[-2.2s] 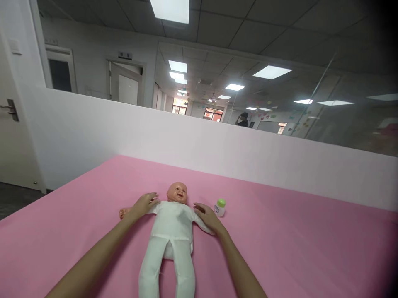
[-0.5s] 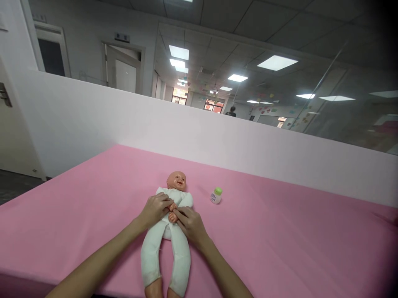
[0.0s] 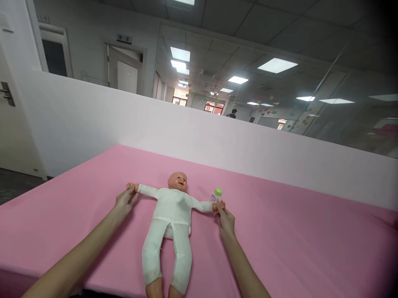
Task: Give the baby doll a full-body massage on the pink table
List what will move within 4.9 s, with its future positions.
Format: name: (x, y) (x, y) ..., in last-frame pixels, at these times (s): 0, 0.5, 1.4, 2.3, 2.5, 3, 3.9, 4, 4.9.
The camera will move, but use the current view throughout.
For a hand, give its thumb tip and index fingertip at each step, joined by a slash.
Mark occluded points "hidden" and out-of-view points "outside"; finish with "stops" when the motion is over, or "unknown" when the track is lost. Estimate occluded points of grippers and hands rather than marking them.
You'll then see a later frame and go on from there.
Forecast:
left hand: (135, 186)/(134, 187) (166, 193)/(166, 191) (134, 187)/(131, 188) (145, 184)/(143, 184) (133, 190)/(130, 190) (167, 199)/(167, 198) (138, 186)/(136, 187) (149, 185)/(146, 185) (134, 192)/(133, 192)
right hand: (216, 201)/(216, 206) (193, 201)/(194, 199) unknown

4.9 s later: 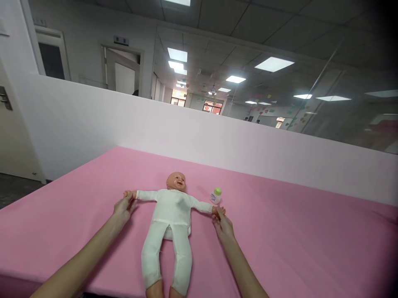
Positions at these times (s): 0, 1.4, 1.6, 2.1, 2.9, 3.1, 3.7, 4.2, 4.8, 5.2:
left hand: (134, 193)/(132, 193) (134, 190)/(132, 191) (156, 191)/(154, 189) (160, 195)/(159, 193) (134, 196)/(125, 201) (140, 187)/(136, 185) (209, 186)/(212, 190) (208, 184)/(213, 188) (191, 184)/(207, 187) (180, 184)/(192, 185)
right hand: (216, 203)/(218, 209) (218, 202)/(219, 207) (203, 202)/(205, 203) (198, 205)/(199, 203) (214, 208)/(222, 218) (220, 207)/(223, 211) (222, 201)/(218, 190) (216, 202)/(215, 189) (197, 192)/(199, 181) (191, 193)/(195, 184)

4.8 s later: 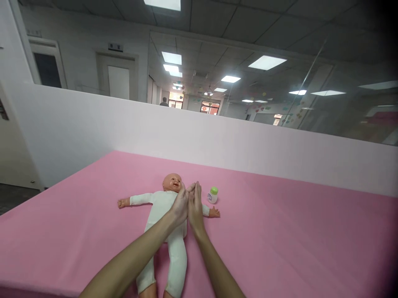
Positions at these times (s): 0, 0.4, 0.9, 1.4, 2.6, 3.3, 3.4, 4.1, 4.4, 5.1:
left hand: (184, 183)/(201, 185) (173, 183)/(186, 184) (167, 199)/(162, 192) (145, 201)/(142, 195) (146, 203)/(145, 195) (169, 202)/(164, 193) (165, 202)/(159, 194) (137, 199)/(134, 197) (132, 202)/(126, 206) (130, 192)/(129, 190)
right hand: (190, 190)/(194, 180) (185, 192)/(190, 183) (180, 203)/(184, 196) (194, 207)/(201, 201) (195, 208)/(199, 202) (177, 203)/(180, 197) (182, 204)/(185, 199) (210, 208)/(210, 204) (213, 208)/(215, 215) (210, 203)/(210, 208)

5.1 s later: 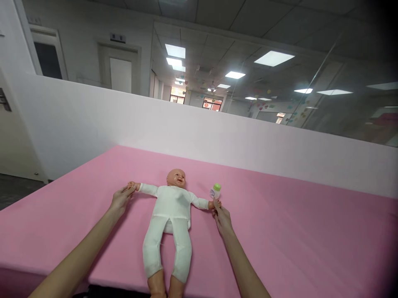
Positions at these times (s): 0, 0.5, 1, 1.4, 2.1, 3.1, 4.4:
left hand: (135, 187)/(134, 186) (159, 169)/(157, 170) (166, 176)/(161, 179) (150, 190)/(151, 187) (158, 182)/(160, 179) (147, 210)/(153, 209) (156, 183)/(156, 180)
right hand: (214, 199)/(214, 205) (198, 175)/(197, 177) (188, 180)/(190, 185) (197, 191)/(195, 191) (197, 186)/(194, 186) (199, 213)/(196, 213) (196, 191)/(195, 190)

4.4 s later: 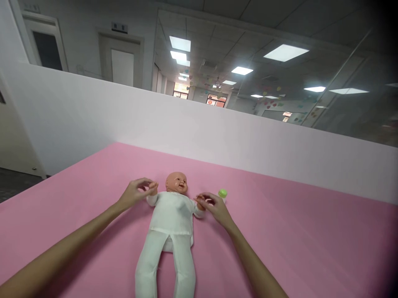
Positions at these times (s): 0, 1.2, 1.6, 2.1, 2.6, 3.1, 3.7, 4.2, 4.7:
left hand: (154, 189)/(154, 185) (163, 178)/(160, 181) (142, 226)/(147, 227) (154, 190)/(156, 186) (164, 181)/(159, 185) (145, 217)/(151, 214) (135, 192)/(134, 189) (126, 197)/(122, 199) (187, 187)/(188, 187)
right hand: (199, 199)/(198, 197) (191, 184)/(190, 190) (199, 240)/(193, 236) (198, 193)/(196, 191) (190, 185)/(189, 192) (198, 223)/(194, 217) (216, 205)/(217, 201) (221, 214)/(221, 215) (230, 203)/(230, 196)

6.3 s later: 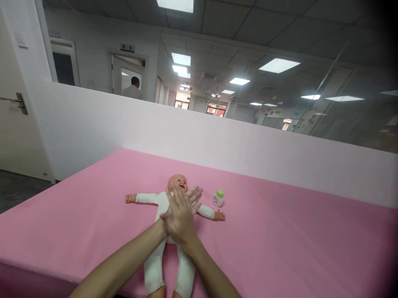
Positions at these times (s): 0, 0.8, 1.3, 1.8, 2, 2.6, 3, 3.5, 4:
left hand: (179, 181)/(192, 181) (179, 205)/(182, 193) (180, 206)/(177, 195) (174, 221)/(170, 204) (182, 226)/(178, 206) (173, 203)/(166, 193) (175, 226)/(174, 206) (180, 205)/(175, 194) (169, 207)/(162, 197)
right hand: (157, 212)/(168, 186) (176, 211)/(176, 194) (173, 211)/(174, 196) (180, 220)/(184, 207) (174, 222)/(174, 206) (182, 206)/(187, 198) (178, 220)/(180, 206) (176, 205)/(178, 194) (183, 209)/(189, 202)

